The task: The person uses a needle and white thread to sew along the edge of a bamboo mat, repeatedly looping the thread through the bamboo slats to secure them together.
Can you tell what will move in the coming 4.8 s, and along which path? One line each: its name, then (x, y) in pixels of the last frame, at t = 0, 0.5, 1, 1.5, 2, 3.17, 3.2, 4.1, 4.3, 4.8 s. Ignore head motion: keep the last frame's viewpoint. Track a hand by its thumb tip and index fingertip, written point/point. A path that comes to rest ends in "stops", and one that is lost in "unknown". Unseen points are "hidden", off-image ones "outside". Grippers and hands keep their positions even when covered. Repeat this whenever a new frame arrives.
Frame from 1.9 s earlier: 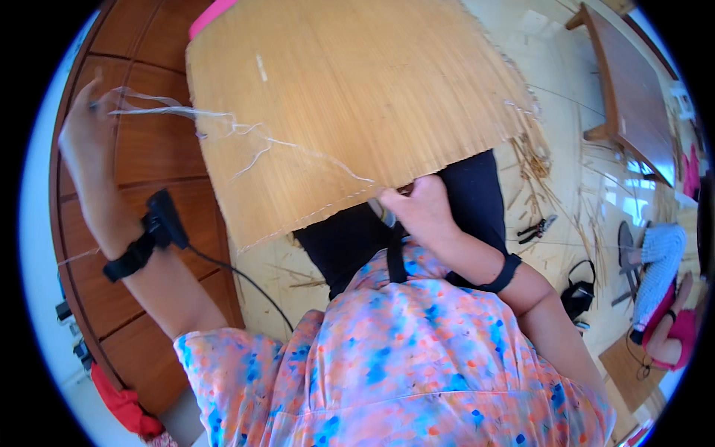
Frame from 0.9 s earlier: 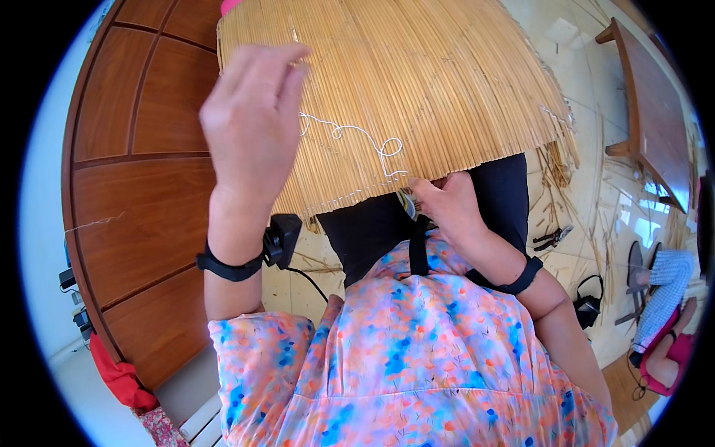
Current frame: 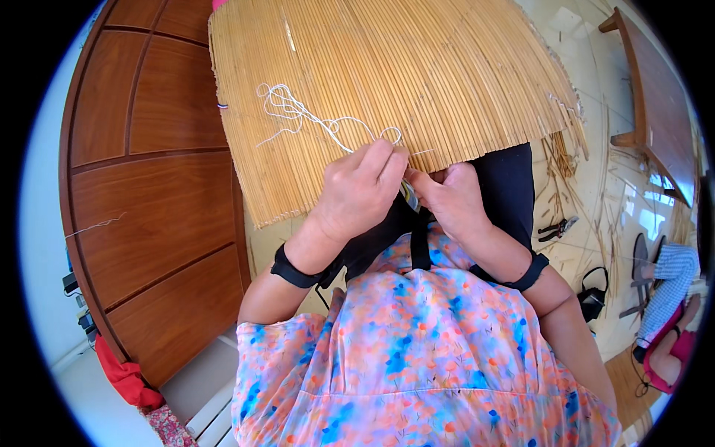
metal sewing needle: (420, 153) (404, 147) (393, 163) hidden hidden hidden hidden hidden hidden hidden
left hand: (394, 172)/(397, 156) (381, 155)/(383, 148) (370, 173)/(372, 163) (371, 167)/(369, 162) (368, 174)/(376, 160) (368, 189)/(372, 182) (370, 188)/(373, 182) (387, 169)/(387, 167) (396, 170)/(396, 168) (388, 168)/(392, 161)
right hand: (406, 175)/(405, 167) (407, 169)/(408, 167) (410, 171)/(408, 174) (406, 172)/(402, 179) (405, 180)/(404, 180) (403, 175)/(404, 180) (403, 176)/(404, 181) (413, 171)/(415, 181) (412, 172)/(416, 182) (419, 165)/(416, 174)

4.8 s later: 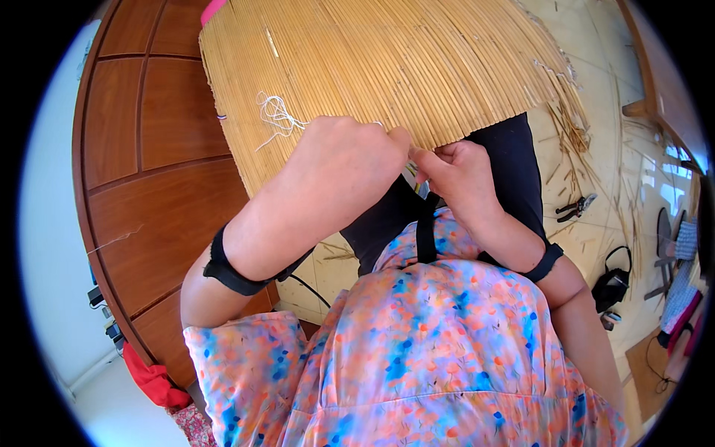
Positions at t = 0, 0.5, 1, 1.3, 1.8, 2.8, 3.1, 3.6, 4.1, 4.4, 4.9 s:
bamboo mat: (372, 69) (373, 71) (357, 70) (339, 72) hidden (422, 109) (415, 94) (423, 103) (424, 124) (403, 137) (438, 204)
white thread: (280, 116) (287, 119) (283, 123) (283, 123) hidden hidden hidden hidden hidden hidden (401, 199)
left hand: (375, 159)/(378, 153) (396, 165)/(391, 159) (355, 180)/(343, 157) (367, 229)/(373, 227) (186, 122)/(165, 129) unknown
right hand: (412, 153)/(411, 163) (416, 152)/(416, 168) (436, 161)/(429, 142) (419, 144)/(399, 130) unknown

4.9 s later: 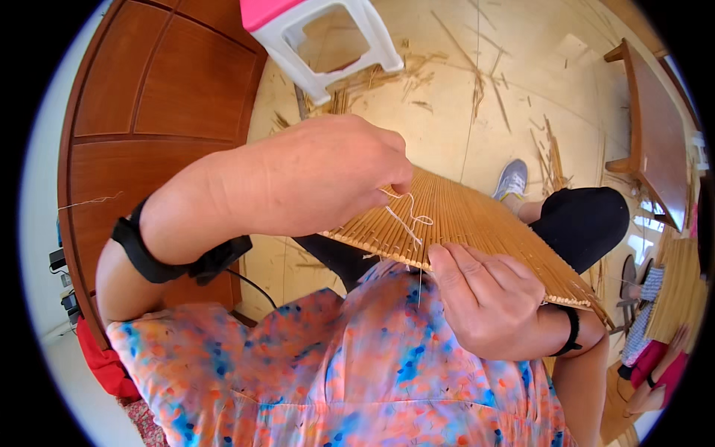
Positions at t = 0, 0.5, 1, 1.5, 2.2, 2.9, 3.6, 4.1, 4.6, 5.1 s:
bamboo mat: (464, 221) (458, 222) (462, 231) (394, 212) (414, 190) (414, 171) (425, 137) (432, 139) stops
white thread: (408, 215) (413, 245) (406, 256) (359, 179) hidden hidden hidden hidden hidden hidden
metal sewing needle: (420, 286) (420, 286) (420, 286) (420, 286) (415, 206) (433, 175) (425, 102) stops
left hand: (375, 195)/(392, 181) (393, 217)/(416, 215) (395, 238)/(408, 243) (413, 197)/(414, 191) (406, 137)/(408, 134) (414, 105)/(421, 101) (438, 97)/(438, 114) (434, 76)/(444, 96) (442, 84)/(448, 101) (438, 84)/(447, 103)
right hand: (449, 277)/(443, 249) (444, 282)/(439, 255) (443, 285)/(438, 259) (447, 242)/(440, 216) (444, 185)/(443, 166) (448, 152)/(451, 133) (462, 78)/(468, 60) (468, 80)/(472, 61) (458, 82)/(463, 64) (458, 84)/(461, 67)

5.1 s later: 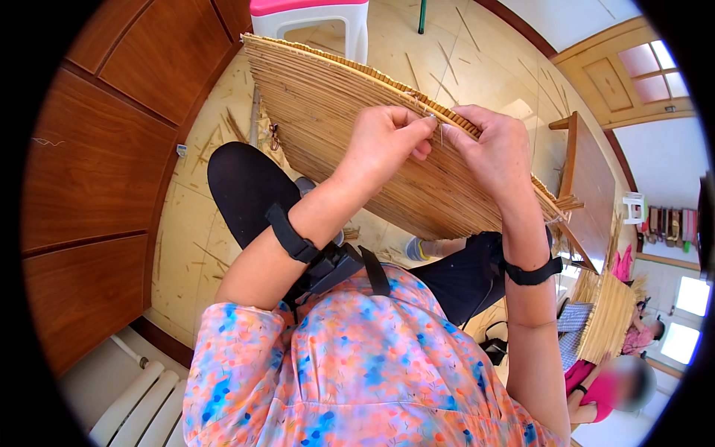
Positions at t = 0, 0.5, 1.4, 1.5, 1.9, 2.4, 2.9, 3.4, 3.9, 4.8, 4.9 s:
bamboo mat: (410, 168) (411, 168) (411, 169) (413, 172) (411, 176) (411, 174) (413, 171) (411, 157) (411, 209) (449, 234) (444, 241)
white thread: hidden hidden hidden hidden hidden hidden hidden hidden hidden (405, 203) (414, 216)
metal sewing needle: (442, 135) (442, 135) (442, 135) (442, 135) (442, 135) (442, 135) (442, 135) (442, 135) (442, 135) (470, 262) (463, 265)
left hand: (432, 122)/(432, 139) (421, 121)/(413, 132) (421, 123)/(407, 127) (423, 125)/(408, 129) (421, 132)/(411, 135) (422, 128)/(412, 134) (422, 128)/(430, 118) (406, 95)/(413, 85) (289, 159)/(330, 122) (448, 222)/(452, 216) (450, 232)/(455, 226)
right hand: (447, 127)/(452, 113) (444, 129)/(450, 115) (441, 132)/(448, 117) (440, 134)/(447, 119) (439, 130)/(446, 118) (442, 130)/(449, 115) (444, 127)/(448, 114) (452, 116)/(454, 103) (453, 231)/(452, 206) (488, 253)/(488, 235) (474, 261)/(477, 242)

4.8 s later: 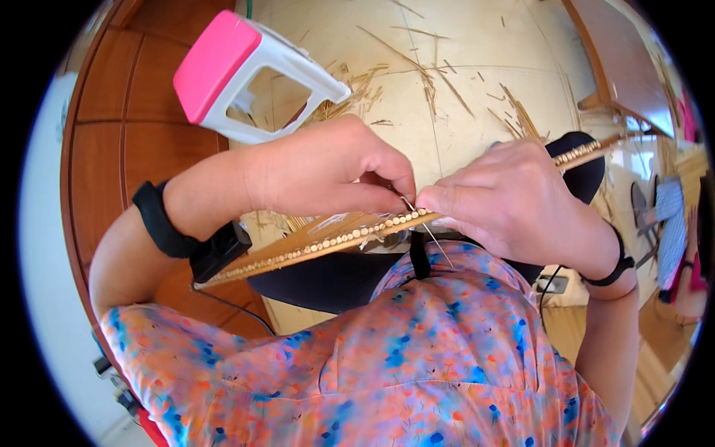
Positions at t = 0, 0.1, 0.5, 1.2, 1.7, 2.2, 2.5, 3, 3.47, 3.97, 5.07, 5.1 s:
bamboo mat: (391, 223) (402, 226) (422, 213) (432, 194) (439, 226) (432, 223) (437, 223) (435, 218) (432, 216) (436, 214) (429, 223) (429, 224)
metal sewing needle: (432, 237) (429, 238) (410, 228) (375, 165) (395, 219) (394, 219) (391, 213) (388, 203) hidden hidden (364, 187) (364, 185)
left hand: (388, 211)/(393, 201) (399, 217)/(404, 207) (400, 194)/(403, 187) (376, 144)/(395, 138) (393, 197)/(419, 196) (369, 186)/(413, 198) (360, 185)/(412, 201) (381, 175)/(400, 180) (367, 174)/(408, 185) (358, 172)/(399, 182) (391, 185)/(408, 186) (389, 183)/(404, 183)
right hand: (454, 217)/(439, 201) (456, 225)/(442, 209) (452, 207)/(458, 196) (434, 165)/(419, 141) (454, 219)/(470, 205) (456, 217)/(467, 206) (458, 218)/(468, 206) (454, 200)/(461, 191) (448, 200)/(452, 188) (449, 199)/(453, 187) (446, 203)/(456, 195) (446, 203)/(455, 194)

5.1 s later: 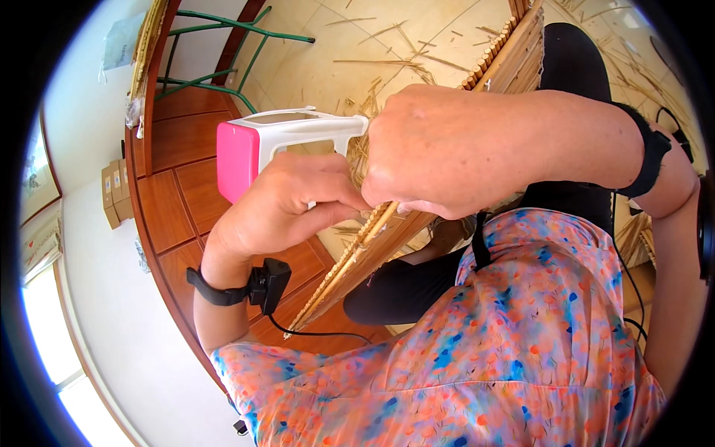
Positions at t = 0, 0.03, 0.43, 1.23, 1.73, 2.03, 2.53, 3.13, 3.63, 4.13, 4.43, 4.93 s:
bamboo mat: (399, 227) (399, 227) (393, 222) (389, 215) (393, 194) (367, 171) (376, 159) (369, 161) (373, 186) (364, 191) (362, 190) (352, 200)
white thread: hidden hidden hidden hidden hidden (371, 175) (332, 238) (359, 229) (351, 270) (342, 265) (370, 243) (315, 256)
metal sewing needle: (365, 212) (365, 211) (356, 204) (394, 211) (349, 165) (446, 221) hidden hidden hidden hidden hidden hidden
left hand: (355, 210)/(366, 204) (353, 209)/(361, 203) (338, 203)/(340, 194) (334, 208)/(334, 171) (350, 198)/(347, 182) (417, 219)/(415, 215) (294, 381)/(296, 377) (325, 260)/(307, 251) (363, 169)/(363, 171) (365, 299)/(366, 296) (389, 286)/(392, 283) (308, 278)/(312, 275)
right hand: (408, 199)/(414, 186) (407, 199)/(413, 186) (403, 192)/(407, 180) (393, 183)/(377, 177) (363, 148)/(343, 146) (356, 128)/(338, 120) (346, 110)/(333, 101) (346, 116)/(334, 108) (355, 152)/(339, 141) (349, 157)/(337, 145) (342, 156)/(331, 148) (340, 164)/(322, 156)

